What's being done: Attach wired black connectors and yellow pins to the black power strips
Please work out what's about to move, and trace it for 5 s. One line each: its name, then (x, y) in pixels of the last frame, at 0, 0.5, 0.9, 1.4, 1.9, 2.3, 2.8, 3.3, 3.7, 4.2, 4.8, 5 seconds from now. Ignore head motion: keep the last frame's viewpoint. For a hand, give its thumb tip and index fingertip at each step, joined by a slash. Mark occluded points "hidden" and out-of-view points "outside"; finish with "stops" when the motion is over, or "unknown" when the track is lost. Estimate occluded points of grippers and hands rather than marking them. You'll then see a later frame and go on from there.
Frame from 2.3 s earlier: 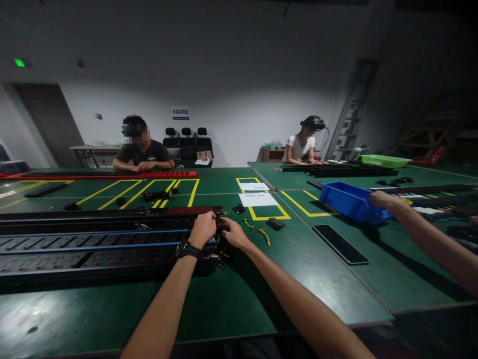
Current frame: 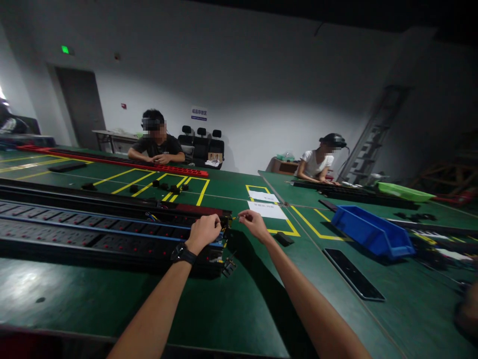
short yellow-green wire: (235, 218) (234, 218) (242, 238) (246, 242) (246, 243) (246, 243) (246, 244) (246, 243) (246, 244) (236, 218) stops
right hand: (240, 219)/(238, 217) (239, 220)/(237, 218) (242, 237)/(239, 234) (241, 235)/(240, 231) (241, 236)/(240, 233) (241, 237)/(239, 234) (241, 238)/(239, 235) (240, 238)/(239, 235) (240, 238)/(238, 234) (238, 220)/(237, 216) stops

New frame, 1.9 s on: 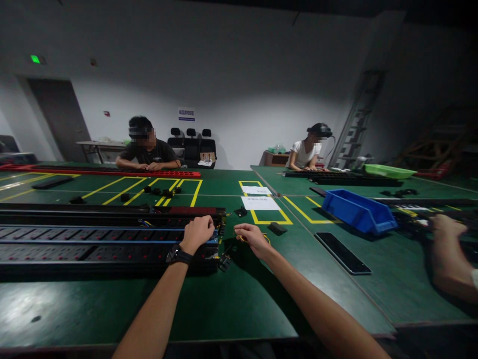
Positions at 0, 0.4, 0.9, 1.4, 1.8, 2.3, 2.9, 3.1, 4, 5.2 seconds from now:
small black connector: (241, 211) (241, 211) (241, 211) (241, 211) (241, 211) hidden hidden hidden (241, 207) (230, 215)
short yellow-green wire: (240, 237) (240, 238) (239, 239) (239, 238) (239, 238) (228, 215) (228, 215) (228, 215) (234, 222) (234, 222)
right hand: (235, 232)/(234, 229) (235, 233)/(234, 230) (234, 233)/(233, 231) (234, 234)/(233, 231) (234, 234)/(232, 230) (232, 217)/(230, 213) (233, 215)/(231, 211) (233, 215)/(231, 214) (245, 212)/(243, 208) (236, 217)/(232, 214)

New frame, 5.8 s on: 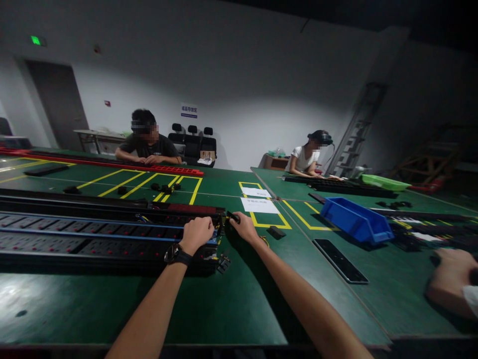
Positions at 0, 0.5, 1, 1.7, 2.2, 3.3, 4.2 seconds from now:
short yellow-green wire: (265, 241) (265, 241) (267, 243) (254, 243) (249, 245) (222, 228) (221, 217)
left hand: (210, 224)/(210, 228) (210, 225)/(210, 228) (211, 224)/(211, 228) (227, 226)/(226, 226) (237, 239)/(239, 239) (216, 229)/(215, 230) (218, 228)/(217, 229)
right hand: (232, 219)/(232, 215) (260, 227)/(258, 225) (266, 232)/(261, 233) (242, 235)/(242, 232) (238, 239)/(240, 237) (240, 232)/(241, 233) (239, 233)/(240, 234)

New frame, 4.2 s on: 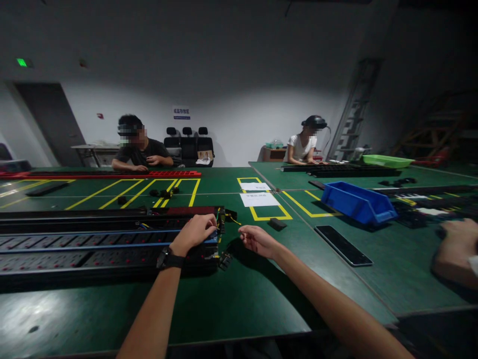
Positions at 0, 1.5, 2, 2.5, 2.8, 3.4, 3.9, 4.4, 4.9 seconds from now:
short yellow-green wire: (217, 216) (222, 236) stops
left hand: (217, 228)/(217, 228) (220, 234)/(220, 235) (222, 233)/(216, 235) (222, 234)/(216, 238) stops

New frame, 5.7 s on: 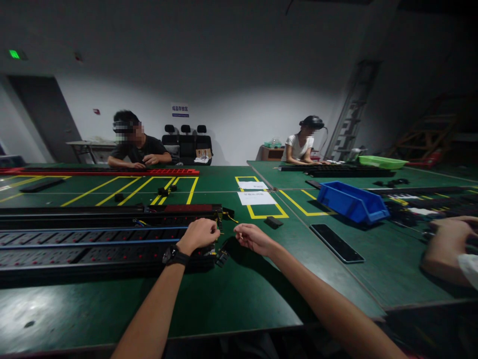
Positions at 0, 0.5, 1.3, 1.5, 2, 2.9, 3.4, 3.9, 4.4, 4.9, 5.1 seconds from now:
black plastic end cap: (273, 222) (273, 222) (273, 222) (273, 222) (273, 222) (265, 221) (233, 228) (226, 234) (223, 239) stops
right hand: (234, 229)/(236, 231) (233, 229)/(236, 231) (234, 229)/(235, 231) (234, 229)/(236, 231) (243, 222)/(245, 225) (271, 215)/(270, 214) (240, 225)/(236, 223) (233, 236)/(229, 236) (230, 243)/(221, 234) (233, 249)/(219, 232) (232, 249)/(217, 231)

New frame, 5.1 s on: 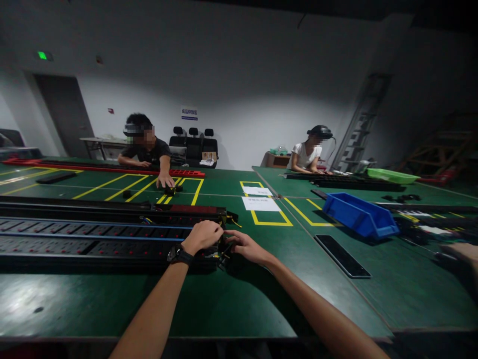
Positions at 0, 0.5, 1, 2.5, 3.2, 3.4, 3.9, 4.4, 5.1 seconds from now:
right hand: (235, 253)/(221, 234) (234, 254)/(221, 233) (234, 250)/(224, 237) (247, 232)/(245, 227) stops

